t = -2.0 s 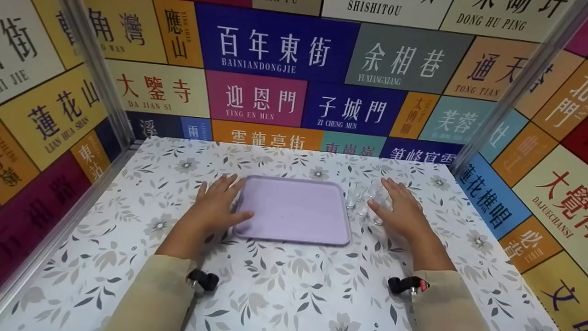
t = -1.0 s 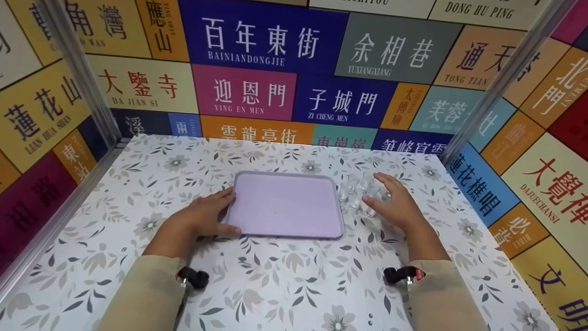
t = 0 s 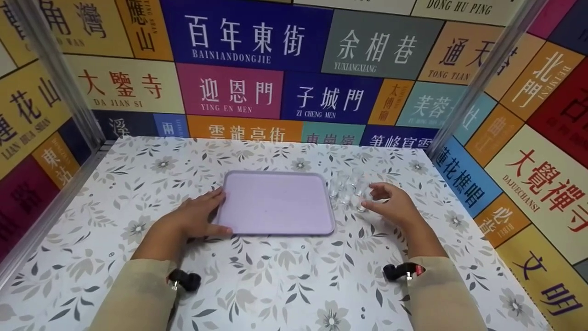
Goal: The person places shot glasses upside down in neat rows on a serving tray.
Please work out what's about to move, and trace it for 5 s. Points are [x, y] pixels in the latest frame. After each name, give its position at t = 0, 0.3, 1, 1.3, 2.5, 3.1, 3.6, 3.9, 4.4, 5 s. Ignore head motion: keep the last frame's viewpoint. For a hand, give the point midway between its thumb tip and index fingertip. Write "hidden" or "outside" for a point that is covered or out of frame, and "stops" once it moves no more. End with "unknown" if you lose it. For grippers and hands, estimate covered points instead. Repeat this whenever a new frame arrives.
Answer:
clear shot glass: [360, 203] [362, 202] [362, 200] [355, 192] [264, 181] [238, 198] [236, 210] stops
right hand: [371, 190] [368, 199] [367, 200] [360, 192] [275, 175] [244, 188] [239, 201] [249, 192] [290, 178] [347, 167]

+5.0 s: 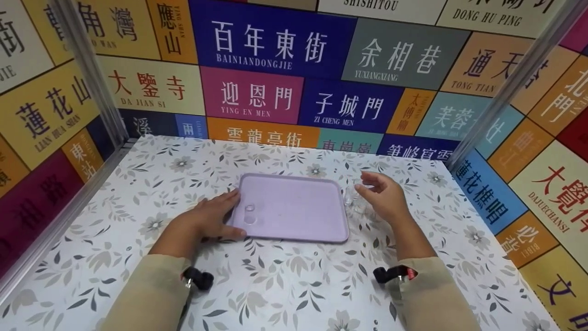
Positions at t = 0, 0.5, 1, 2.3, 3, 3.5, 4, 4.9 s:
clear shot glass: [376, 199] [376, 199] [376, 199] [381, 192] [345, 176] [303, 174] [280, 180] [266, 213]
right hand: [364, 175] [392, 180] [387, 189] [387, 190] [349, 171] [313, 167] [284, 175] [270, 205]

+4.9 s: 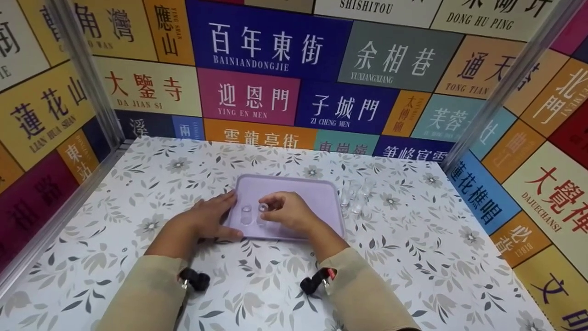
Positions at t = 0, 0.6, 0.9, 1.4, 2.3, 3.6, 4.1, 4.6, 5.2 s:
clear shot glass: [367, 189] [367, 189] [367, 189] [367, 189] [367, 189] [368, 187] [375, 176] [374, 170] [346, 166]
right hand: [267, 205] [287, 189] [309, 180] [343, 178] [378, 174] [373, 183] [378, 176] [377, 169] [348, 168]

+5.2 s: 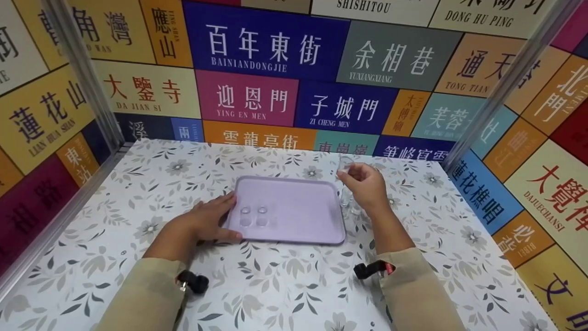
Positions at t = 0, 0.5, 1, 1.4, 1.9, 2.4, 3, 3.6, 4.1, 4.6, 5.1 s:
clear shot glass: [345, 166] [310, 167] [285, 165] [281, 175] [280, 190] [278, 210] [278, 216] stops
right hand: [347, 168] [313, 169] [293, 166] [290, 174] [287, 184] [282, 201] [281, 208] [303, 186] [336, 179] [364, 181] [368, 186]

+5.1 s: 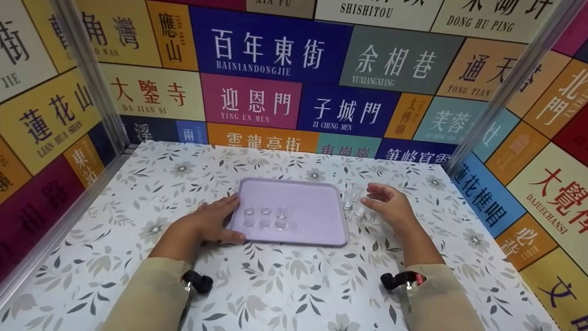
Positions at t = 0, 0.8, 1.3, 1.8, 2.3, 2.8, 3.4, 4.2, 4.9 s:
clear shot glass: [360, 210] [361, 208] [361, 207] [368, 194] [372, 183] [362, 181] [334, 177] [306, 180] [309, 178]
right hand: [370, 188] [363, 204] [364, 205] [369, 192] [372, 181] [362, 180] [334, 178] [309, 183] [314, 176]

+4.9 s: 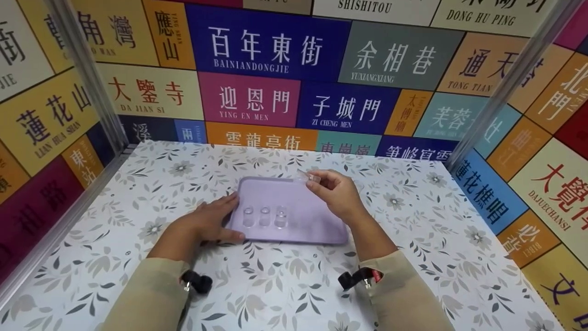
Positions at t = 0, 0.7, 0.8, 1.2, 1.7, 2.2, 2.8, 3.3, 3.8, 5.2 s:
clear shot glass: [308, 177] [300, 201] [299, 205] [296, 216] stops
clear shot glass: [356, 193] [356, 193] [356, 193] [356, 193] [356, 193] [356, 193] [356, 193] [356, 193] [356, 193] [366, 179]
right hand: [313, 174] [305, 194] [304, 197] [301, 206] [303, 203] [318, 186] [351, 176] [366, 174] [364, 184] [365, 178]

